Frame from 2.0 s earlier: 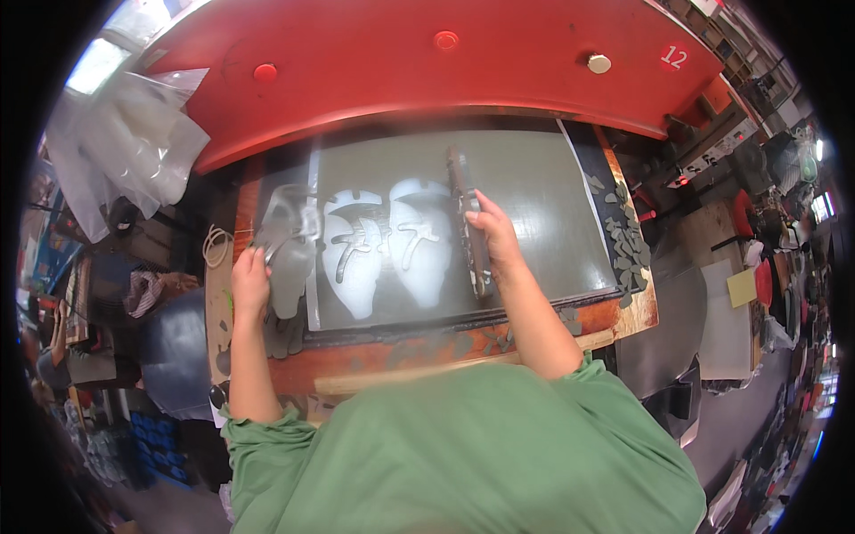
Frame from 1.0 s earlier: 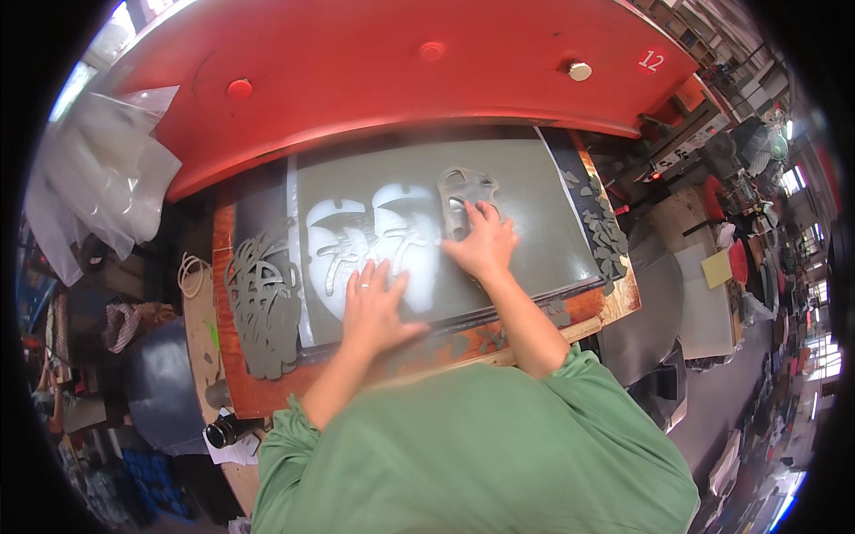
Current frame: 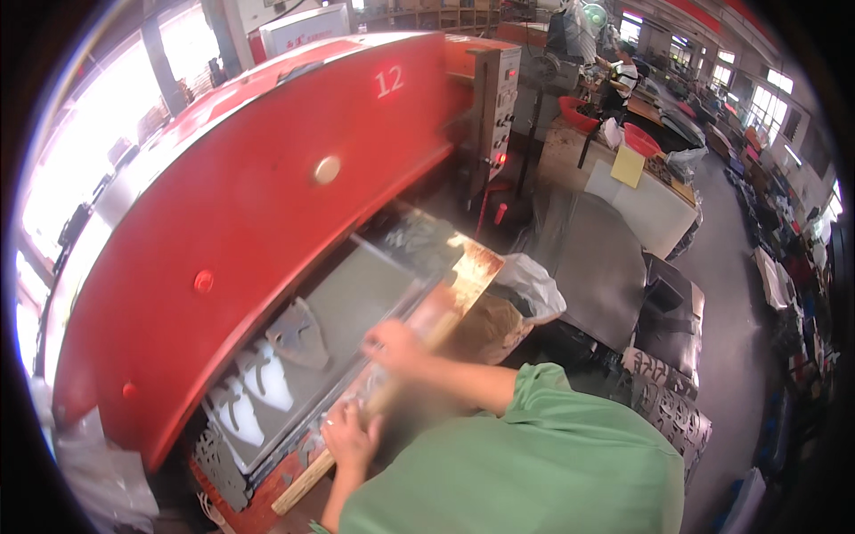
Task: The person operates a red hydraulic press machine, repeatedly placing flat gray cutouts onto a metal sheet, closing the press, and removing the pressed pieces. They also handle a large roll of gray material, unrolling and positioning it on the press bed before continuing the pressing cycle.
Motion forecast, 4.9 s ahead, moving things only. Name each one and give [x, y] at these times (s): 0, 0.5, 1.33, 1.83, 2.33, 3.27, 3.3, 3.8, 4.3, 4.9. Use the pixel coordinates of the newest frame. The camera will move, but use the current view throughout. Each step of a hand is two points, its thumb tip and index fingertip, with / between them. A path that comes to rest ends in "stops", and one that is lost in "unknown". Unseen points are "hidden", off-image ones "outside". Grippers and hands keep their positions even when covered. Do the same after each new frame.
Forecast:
metal cutting die: [299, 335] [299, 335] [299, 335] [299, 335] [299, 335] [299, 335] [299, 335] [319, 379] [347, 367] [347, 360]
sliding press tray with wooden handle: [327, 360] [334, 320] [330, 326] [320, 352] [308, 360] [307, 377] [312, 382] [339, 406] stops
left hand: [373, 422]/[350, 405] [352, 390]/[329, 379] [348, 381]/[322, 376] [346, 396]/[323, 388] [326, 384]/[308, 374] [358, 411]/[333, 404] [367, 419]/[341, 411] [344, 449]/[318, 435] [344, 453]/[331, 432] [338, 372]/[342, 377]
right hand: [374, 342]/[379, 334] [507, 109]/[519, 106] [508, 104]/[513, 99] [504, 114]/[508, 116] [329, 208]/[328, 209] [394, 362]/[388, 348] [402, 366]/[397, 352] [321, 423]/[315, 375] [329, 372]/[329, 342] [340, 355]/[334, 340]

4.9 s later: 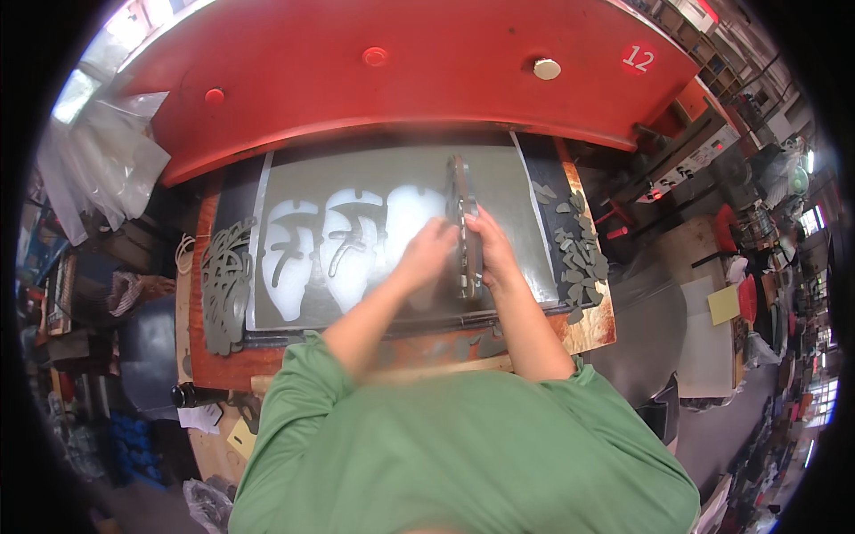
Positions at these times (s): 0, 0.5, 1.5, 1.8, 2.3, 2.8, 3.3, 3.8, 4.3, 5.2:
metal cutting die: [464, 227] [456, 230] [476, 224] [491, 222] [505, 225] [517, 235] [504, 222] [502, 219] [502, 214] [602, 275]
flat gray cutout: [454, 230] [408, 211] [416, 213] [412, 209] [425, 216] [391, 213] [396, 207] [204, 171] [273, 273] [291, 256]
left hand: [449, 230]/[445, 237] [368, 200]/[365, 210] [404, 232]/[397, 233] [395, 225]/[393, 234] [384, 218]/[392, 233] [377, 215]/[385, 234] [375, 209]/[374, 226] [201, 151]/[209, 163] [253, 276]/[260, 288] [537, 185]/[516, 164]
right hand: [469, 218]/[466, 203] [463, 216]/[461, 200] [495, 214]/[474, 208] [523, 215]/[490, 204] [514, 233]/[517, 203] [504, 233]/[522, 208] [474, 245]/[497, 214] [476, 243]/[498, 213] [480, 238]/[505, 206] [575, 297]/[606, 275]

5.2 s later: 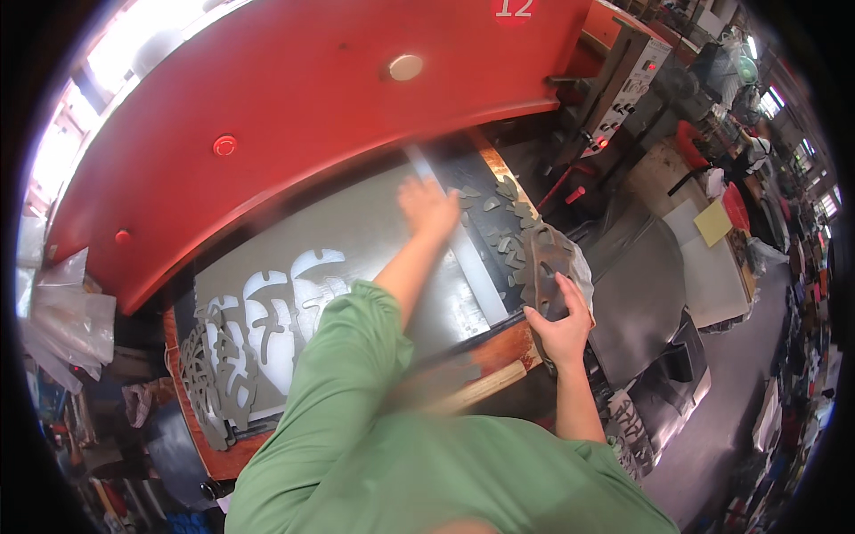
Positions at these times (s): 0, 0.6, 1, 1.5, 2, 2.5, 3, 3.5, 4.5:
metal cutting die: [550, 280] [486, 256] [417, 257] [402, 258] [385, 269] stops
left hand: [458, 195]/[431, 180] [386, 378]/[380, 352] [407, 363]/[399, 343] [409, 364]/[402, 342] [385, 355]/[378, 327] [434, 379]/[408, 357] [429, 387]/[399, 365] stops
right hand: [529, 311]/[558, 275] [474, 286]/[491, 241] [413, 291]/[426, 243] [395, 289]/[404, 249] [542, 217]/[547, 207] [635, 135]/[640, 133] [642, 106]/[651, 104] stops

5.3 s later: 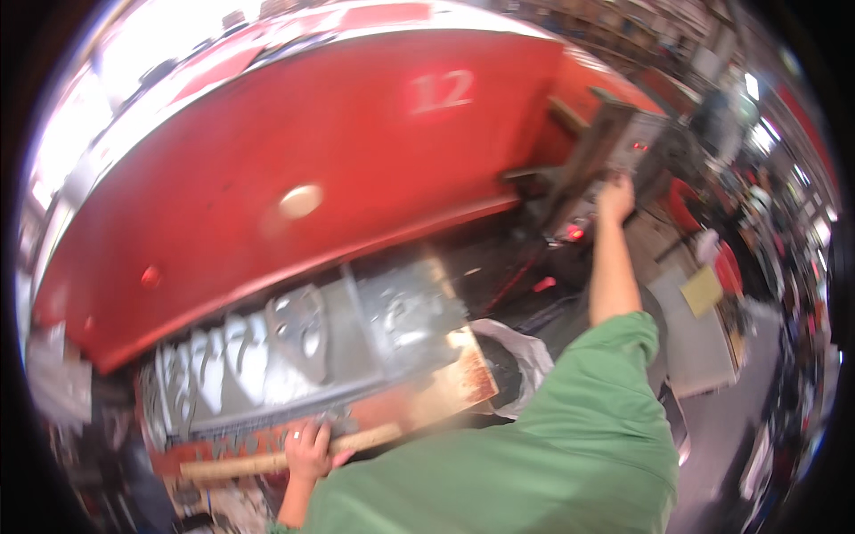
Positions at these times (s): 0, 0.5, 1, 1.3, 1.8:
sliding press tray with wooden handle: [307, 363] [285, 371] [261, 350] [263, 352] [266, 364]
left hand: [357, 448]/[328, 424] [347, 425]/[319, 424] [328, 377]/[307, 377] [327, 377]/[306, 375] [334, 399]/[313, 396]
right hand: [617, 172]/[624, 173] [335, 231]/[339, 225] [303, 224]/[313, 218] [337, 260]/[345, 257] [348, 319]/[355, 309]

